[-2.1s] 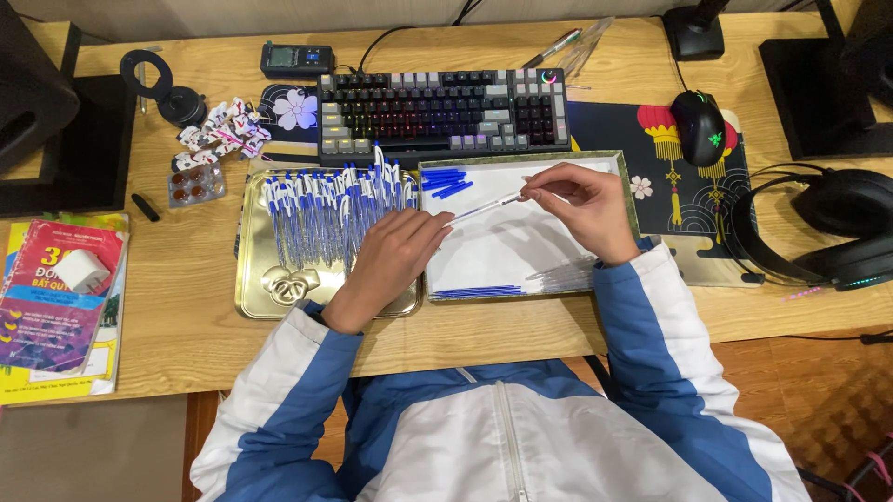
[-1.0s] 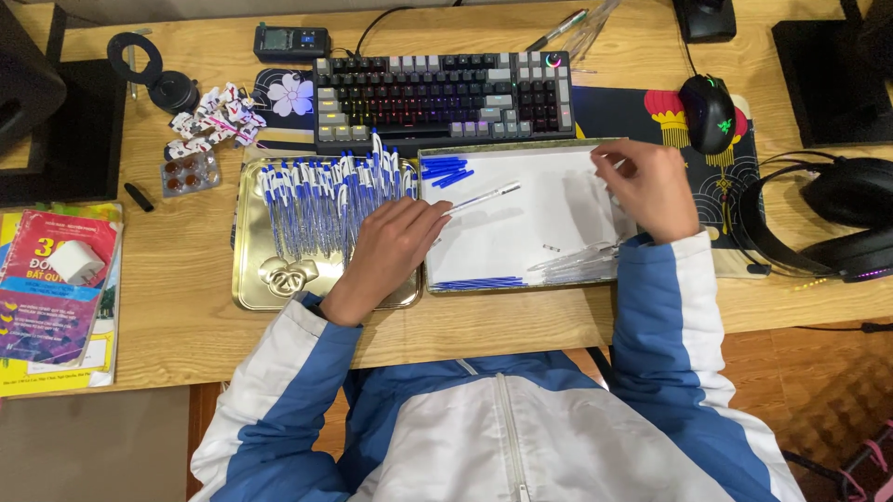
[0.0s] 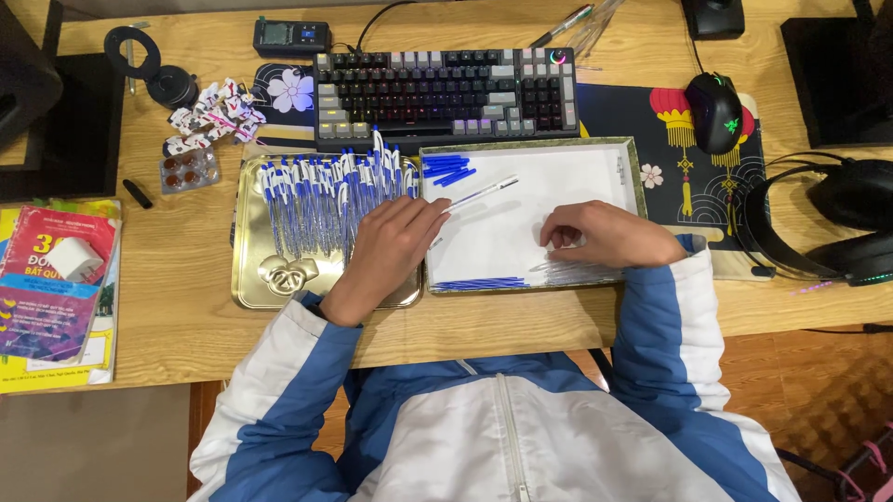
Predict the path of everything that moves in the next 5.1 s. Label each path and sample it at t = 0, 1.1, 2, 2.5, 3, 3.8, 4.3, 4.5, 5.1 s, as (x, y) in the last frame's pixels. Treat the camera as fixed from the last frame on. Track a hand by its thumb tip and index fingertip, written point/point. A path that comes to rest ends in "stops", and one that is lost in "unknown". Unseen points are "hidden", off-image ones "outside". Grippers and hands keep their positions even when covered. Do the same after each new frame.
clear pen barrel with white clip: (473, 195) (490, 209) (489, 213) (488, 215) (495, 221) (492, 219) (493, 220) (492, 217) (481, 202)
left hand: (443, 215)/(448, 210) (453, 227)/(460, 217) (453, 227)/(461, 219) (457, 231)/(463, 221) (460, 234)/(465, 226) (460, 233)/(463, 227) (460, 235)/(465, 228) (459, 233)/(464, 225) (453, 225)/(461, 213)
right hand: (550, 258)/(549, 247) (542, 199)/(541, 193) (538, 204)/(534, 198) (527, 192)/(528, 147) (518, 182)/(522, 144) (523, 176)/(522, 153) (523, 177)/(525, 160) (525, 176)/(522, 163) (490, 241)/(500, 239)

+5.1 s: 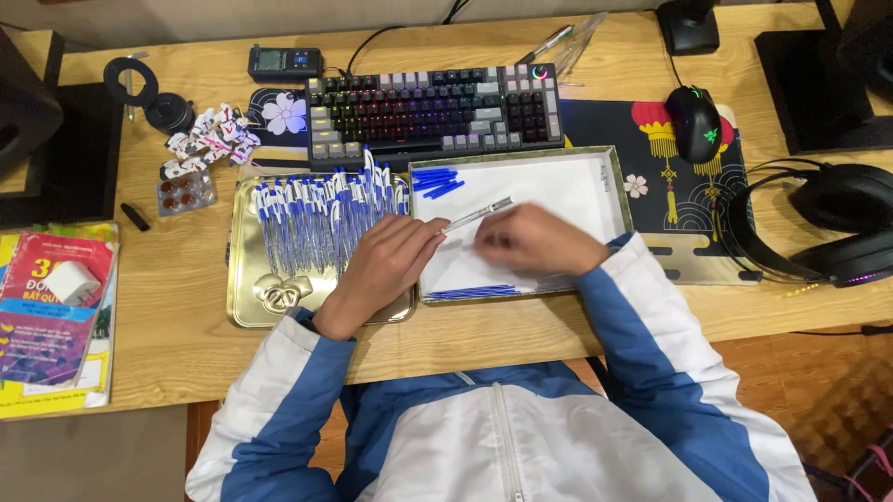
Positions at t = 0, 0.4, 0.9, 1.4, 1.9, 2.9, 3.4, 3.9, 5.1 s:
clear pen barrel with white clip: (467, 218) (470, 219) (468, 215) (463, 210) (467, 216) (465, 216) (468, 220) (469, 219) (450, 196)
thin blue ink refill: hidden hidden hidden (512, 182) (511, 164) (508, 173) (506, 171) (506, 176) (558, 151)
left hand: (441, 240)/(449, 228) (443, 238)/(451, 226) (439, 234)/(446, 224) (435, 231)/(441, 220) (436, 235)/(443, 225) (437, 236)/(444, 225) (439, 238)/(446, 229) (441, 238)/(446, 230) (422, 221)/(428, 209)
right hand: (479, 255)/(489, 253) (473, 304)/(478, 296) (494, 275)/(495, 271) (514, 210)/(511, 202) (522, 182)/(526, 178) (522, 186)/(526, 182) (522, 185)/(523, 185) (521, 188)/(523, 186) (571, 148)/(561, 147)

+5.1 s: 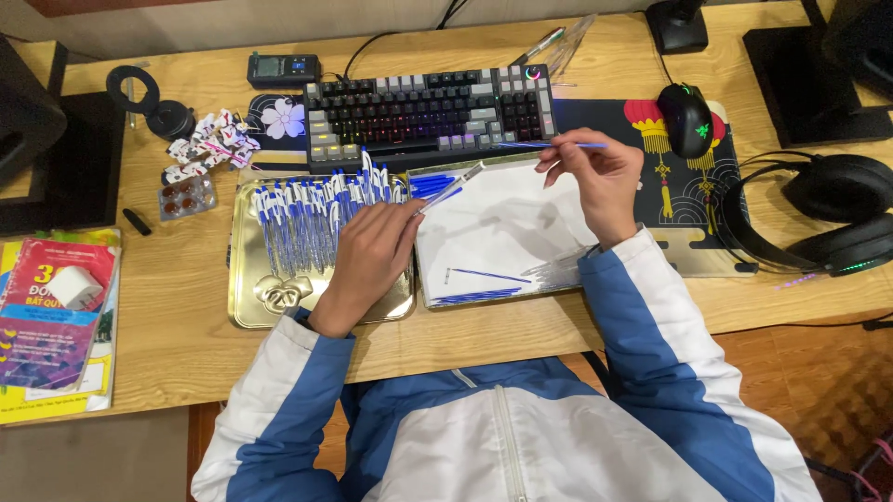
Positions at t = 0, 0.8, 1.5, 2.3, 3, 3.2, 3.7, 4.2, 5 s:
thin blue ink refill: (551, 145) (535, 169) (444, 200) (444, 199) hidden hidden hidden hidden hidden
blue pen plunger: hidden hidden hidden (470, 227) (519, 173) (521, 175) (517, 180) (515, 181) (506, 196)
right hand: (564, 142)/(554, 141) (547, 160)/(532, 166) (470, 245)/(455, 213) (469, 230)/(468, 218) (515, 168)/(504, 168) (510, 173)/(509, 169) (503, 182)/(497, 176) (499, 185)/(495, 178) (489, 204)/(482, 193)

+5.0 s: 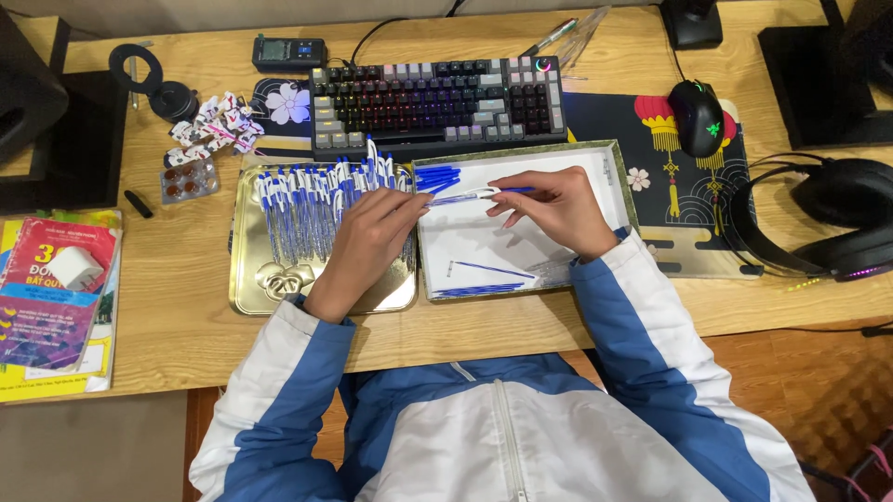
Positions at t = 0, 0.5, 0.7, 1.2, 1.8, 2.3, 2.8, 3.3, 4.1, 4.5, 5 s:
clear pen barrel with white clip: (456, 198) (454, 198) (454, 200) (455, 212) (461, 219) (457, 227) (462, 221) (347, 192) (350, 213) (351, 210) (337, 232)
thin blue ink refill: (494, 269) (494, 269) (494, 269) (494, 269) (494, 269) (494, 269) (494, 269) (487, 263) (475, 253) (486, 219) (477, 230)
blue pen plunger: (515, 190) (519, 188) (514, 193) (495, 209) hidden hidden hidden hidden hidden hidden hidden
left hand: (419, 211)/(431, 201) (417, 209)/(428, 202) (417, 209)/(427, 202) (427, 220)/(441, 211) (435, 223)/(446, 214) (435, 223)/(446, 214) (434, 221)/(445, 213) (357, 215)/(346, 181) (363, 222)/(358, 194) (364, 217)/(360, 194) (454, 287)/(450, 287)
right hand: (497, 198)/(491, 186) (501, 192)/(489, 191) (496, 200)/(483, 197) (487, 207)/(454, 194) (514, 213)/(453, 211) (486, 252)/(454, 221) (475, 233)/(454, 216) (466, 292)/(450, 285) (462, 253)/(461, 252) (478, 220)/(480, 217) (475, 232)/(474, 230)

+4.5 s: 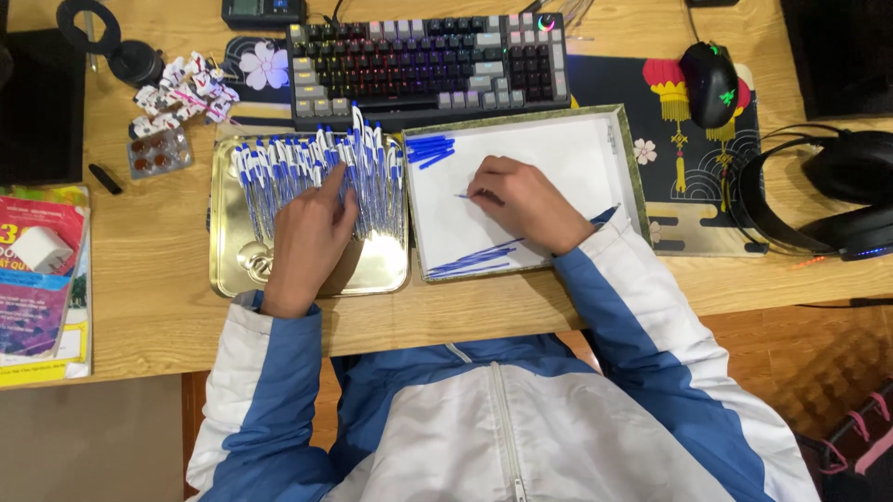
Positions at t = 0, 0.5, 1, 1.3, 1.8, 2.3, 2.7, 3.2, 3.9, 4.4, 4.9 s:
clear pen barrel with white clip: (335, 188) (320, 213) stops
thin blue ink refill: (481, 197) (472, 209) (473, 212) (474, 210) (496, 222) (484, 244) (460, 230) (477, 250) (461, 268) stops
clear pen barrel with white clip: hidden hidden hidden hidden hidden hidden hidden (556, 245) (529, 222) (498, 223) (494, 198)
left hand: (349, 196)/(344, 170) (448, 271)/(443, 270) (456, 277)/(441, 282) (460, 282)/(448, 284) (477, 237)/(484, 217) (460, 252)/(469, 249) (437, 263)/(460, 255) (443, 263)/(479, 252) (459, 225)/(469, 210) (470, 233)/(484, 219) (455, 217)/(473, 204)
right hand: (473, 198)/(475, 194) (469, 211)/(469, 209) (466, 212)/(465, 208) (469, 208)/(465, 202) (533, 169)/(528, 156) (557, 175)/(545, 169) (537, 252)/(542, 234) (537, 257)/(537, 250) (508, 228)/(508, 222) (492, 229)/(479, 220) (517, 164)/(497, 149)

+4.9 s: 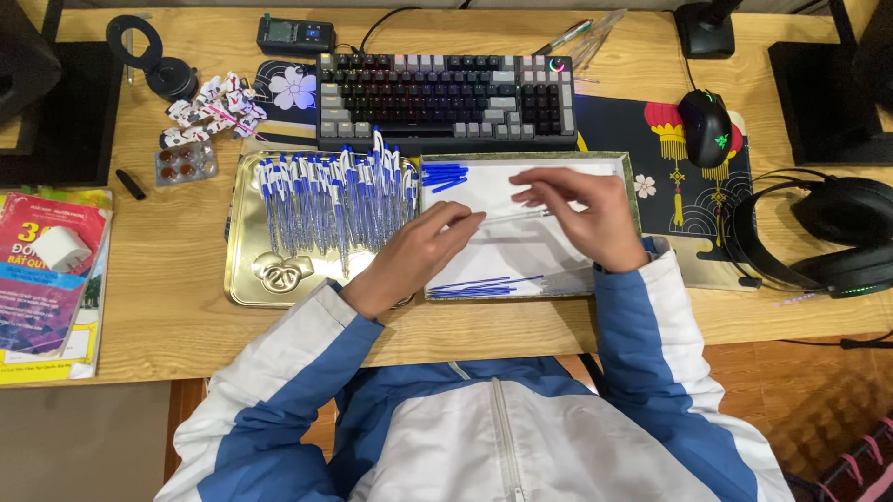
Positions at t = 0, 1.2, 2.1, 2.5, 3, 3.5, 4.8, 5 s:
thin blue ink refill: (470, 283) (470, 283) (470, 283) (470, 283) (470, 283) (470, 283) (508, 260) (544, 202)
clear pen barrel with white clip: (508, 218) (506, 192) (506, 194) (503, 196) (504, 197) (504, 195) (489, 187) (484, 185)
left hand: (469, 234)/(487, 222) (457, 212)/(469, 202) (456, 207)/(467, 199) (456, 208)/(466, 200) (453, 206)/(465, 200) (454, 208)/(465, 200) (454, 203)/(463, 196) (451, 202)/(462, 192)
right hand: (532, 186)/(513, 172) (562, 178)/(542, 171) (563, 186)/(546, 183) (553, 191)/(533, 185) (555, 189)/(536, 182) (554, 190)/(534, 187) (513, 269)/(501, 259) (548, 224)/(547, 222)

